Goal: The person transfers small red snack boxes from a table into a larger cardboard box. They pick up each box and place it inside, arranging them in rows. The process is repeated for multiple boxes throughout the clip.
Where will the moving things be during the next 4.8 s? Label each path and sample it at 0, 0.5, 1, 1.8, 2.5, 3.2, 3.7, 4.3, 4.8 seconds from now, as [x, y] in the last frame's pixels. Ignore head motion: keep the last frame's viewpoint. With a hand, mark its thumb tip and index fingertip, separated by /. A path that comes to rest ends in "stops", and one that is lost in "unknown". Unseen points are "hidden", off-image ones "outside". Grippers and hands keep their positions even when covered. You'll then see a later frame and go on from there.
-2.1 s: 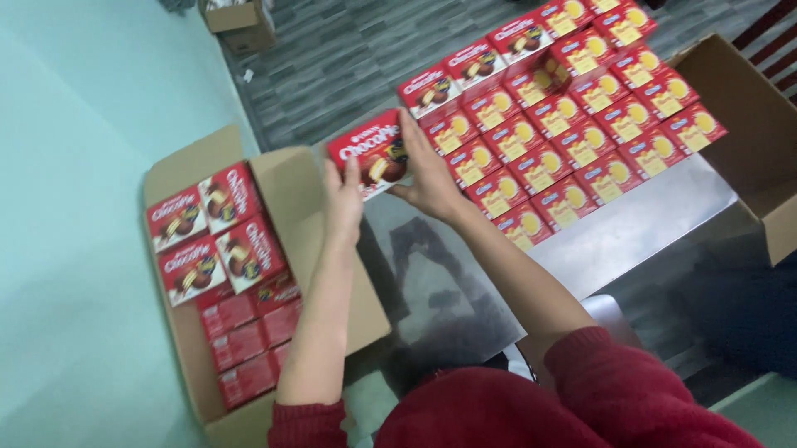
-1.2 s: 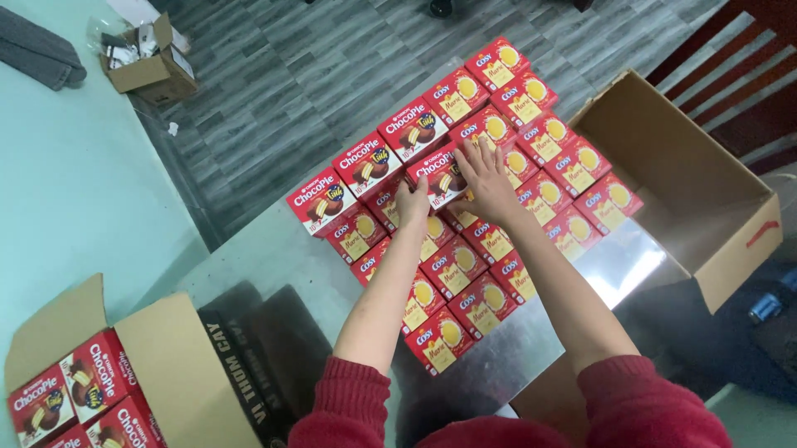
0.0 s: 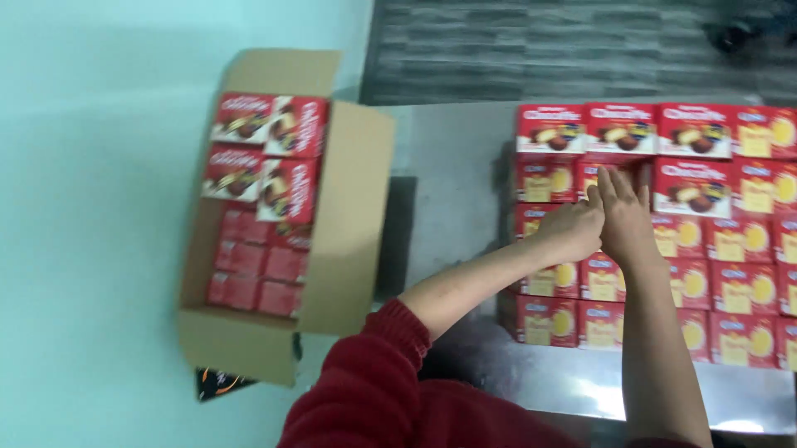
red ChocoPie box: [286, 190] [286, 190] [286, 190] [281, 196] [241, 210] [372, 179] [577, 187] [604, 181] [611, 175]
left hand: [590, 233]/[592, 191] [301, 222]/[275, 192] [276, 209]/[277, 200] [240, 205]/[254, 203] [218, 211]/[218, 190] [358, 204]/[342, 174] [559, 191]/[543, 184] [584, 190]/[572, 190] [599, 214]/[581, 200]
right hand: [596, 212]/[593, 191] [324, 230]/[318, 176] [291, 235]/[290, 177] [265, 230]/[281, 185] [259, 251]/[226, 204] [367, 214]/[395, 180] [556, 215]/[597, 193] [596, 206]/[649, 176] [606, 210]/[648, 177]

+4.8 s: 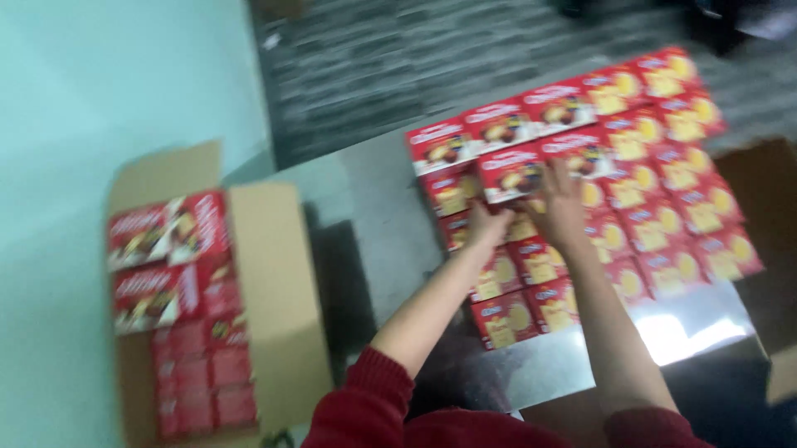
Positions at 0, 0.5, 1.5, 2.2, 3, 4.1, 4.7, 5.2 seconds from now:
red ChocoPie box: [147, 297] [147, 297] [155, 297] [98, 331] [105, 335] [121, 345] [320, 266] [405, 212]
left hand: [515, 208]/[496, 198] [292, 259]/[272, 234] [158, 315]/[140, 314] [104, 348]/[85, 336] [112, 360]/[72, 342] [110, 410]/[42, 344] [313, 296]/[285, 237] [416, 227]/[368, 220]
right hand: [518, 204]/[540, 163] [328, 245]/[326, 219] [167, 305]/[172, 266] [131, 351]/[107, 314] [125, 362]/[128, 310] [150, 345]/[164, 301] [293, 256]/[303, 195] [427, 227]/[442, 193]

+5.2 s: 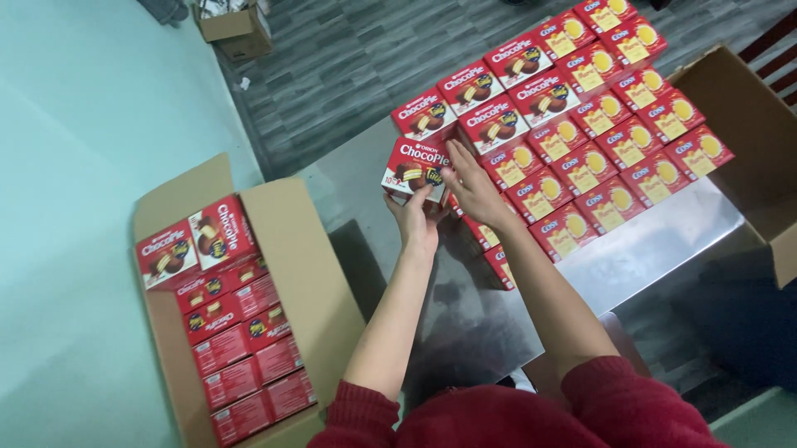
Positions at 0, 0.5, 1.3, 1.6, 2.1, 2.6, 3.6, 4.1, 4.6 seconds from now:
red ChocoPie box: [417, 169] [436, 157] stops
red ChocoPie box: [222, 231] [222, 231] [222, 231] [222, 231] [222, 231] [205, 238] [196, 272] [340, 215] [547, 148]
left hand: [430, 179]/[383, 191] [443, 170]/[415, 196] [462, 187]/[431, 194] [414, 191]/[374, 179] [230, 264]/[187, 268] [219, 268]/[195, 266] [248, 290]/[199, 260] [373, 233]/[325, 208] [542, 166]/[514, 154]
right hand: [440, 173]/[446, 143] [461, 157]/[452, 136] [465, 163]/[464, 138] [409, 177]/[414, 148] [239, 275]/[217, 219] [229, 277]/[201, 226] [215, 279]/[214, 221] [339, 242]/[352, 161] [538, 156]/[575, 109]

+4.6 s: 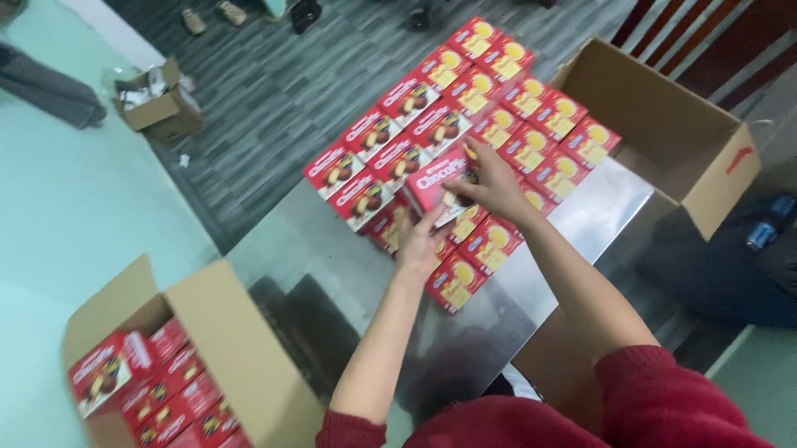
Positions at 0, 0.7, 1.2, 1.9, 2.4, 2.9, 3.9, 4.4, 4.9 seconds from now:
red ChocoPie box: [442, 184] [531, 101] [533, 93] stops
red ChocoPie box: [100, 372] [100, 372] [100, 372] [100, 372] [100, 372] [103, 373] [129, 389] [124, 372] [268, 261]
left hand: [446, 200]/[424, 189] [535, 118]/[523, 132] [540, 120]/[527, 118] [383, 213]/[372, 201] [166, 382]/[113, 398] [153, 392]/[108, 376] [132, 409]/[114, 417] [121, 415]/[84, 408] [261, 313]/[227, 291]
right hand: [443, 189]/[466, 137] [529, 97]/[544, 72] [532, 93]/[544, 67] [350, 184]/[339, 154] [195, 398]/[165, 355] [181, 398]/[161, 362] [162, 414]/[139, 366] [175, 398]/[144, 347] [289, 300]/[305, 242]

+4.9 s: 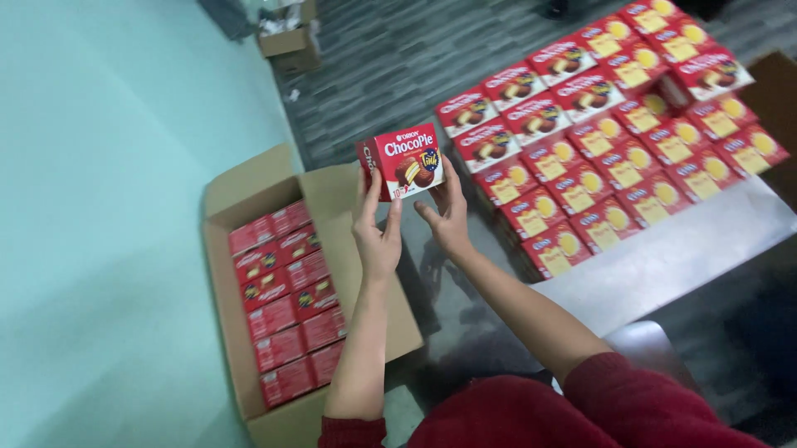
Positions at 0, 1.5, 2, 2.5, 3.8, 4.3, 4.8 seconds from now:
red ChocoPie box: [407, 161] [650, 109] [656, 100] stops
red ChocoPie box: [280, 348] [280, 348] [280, 348] [280, 348] [280, 348] [294, 332] [273, 338]
left hand: [396, 199]/[375, 169] [646, 127]/[618, 129] [666, 129]/[617, 121] [567, 162]/[554, 130] [292, 333]/[294, 321] [315, 332]/[306, 307] [294, 354]/[275, 312]
right hand: [412, 203]/[442, 155] [710, 87]/[752, 64] [682, 83]/[739, 58] [637, 90]/[664, 75] [325, 329]/[311, 306] [323, 328]/[309, 308] [314, 319]/[293, 294]

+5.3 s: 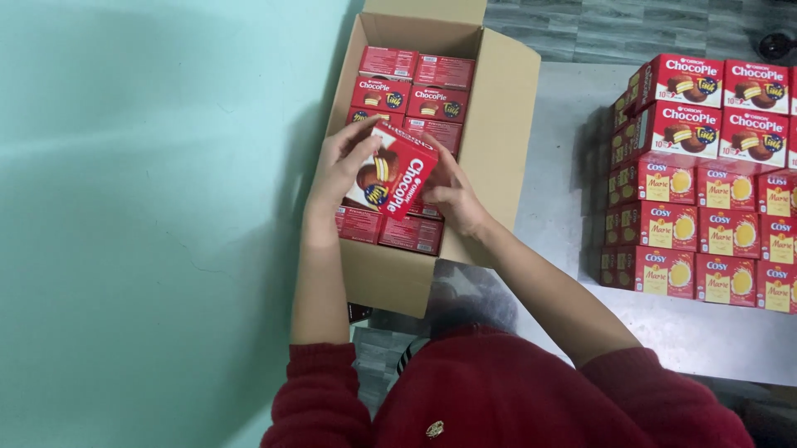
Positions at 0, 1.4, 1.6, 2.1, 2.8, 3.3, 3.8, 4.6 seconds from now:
red ChocoPie box: [390, 171] [622, 152] [701, 174] outside outside outside outside hidden
left hand: [389, 147]/[389, 123] [575, 172]/[550, 127] [648, 190]/[612, 143] [762, 218]/[712, 177] outside/[751, 180] [789, 234]/[751, 189] [706, 209]/[717, 175] [321, 219]/[322, 187]
right hand: [423, 201]/[424, 133] [658, 128]/[669, 99] [731, 152]/[733, 133] outside outside outside [771, 157]/outside [358, 238]/[335, 201]

